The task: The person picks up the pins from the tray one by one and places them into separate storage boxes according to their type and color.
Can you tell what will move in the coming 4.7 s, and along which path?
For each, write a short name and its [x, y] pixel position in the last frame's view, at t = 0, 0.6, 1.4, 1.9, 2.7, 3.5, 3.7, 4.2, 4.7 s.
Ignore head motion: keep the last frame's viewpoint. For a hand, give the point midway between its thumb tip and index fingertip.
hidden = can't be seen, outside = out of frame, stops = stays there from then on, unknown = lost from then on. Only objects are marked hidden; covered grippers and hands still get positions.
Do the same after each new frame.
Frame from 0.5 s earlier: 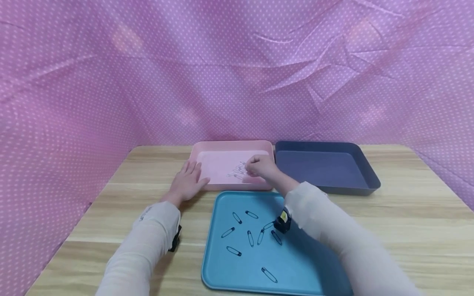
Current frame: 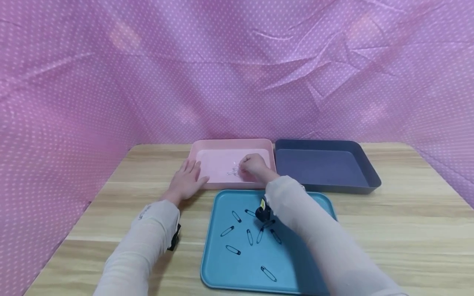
right hand: [237, 167] [235, 167] [236, 166] [246, 165] [277, 162] [324, 166] [332, 167] [347, 170] [353, 171]

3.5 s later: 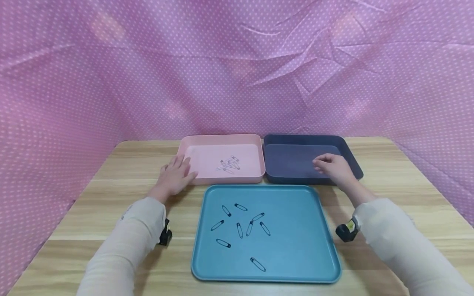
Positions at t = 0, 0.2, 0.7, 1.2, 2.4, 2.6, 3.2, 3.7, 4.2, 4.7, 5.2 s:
black safety pin: [226, 210] [226, 210] [226, 210] [226, 210] [226, 210] [228, 211] [228, 208] [236, 196] [256, 179] [280, 162] [298, 163]
right hand: [311, 160] [318, 161] [332, 164] [338, 164] [336, 162] [335, 161] unknown

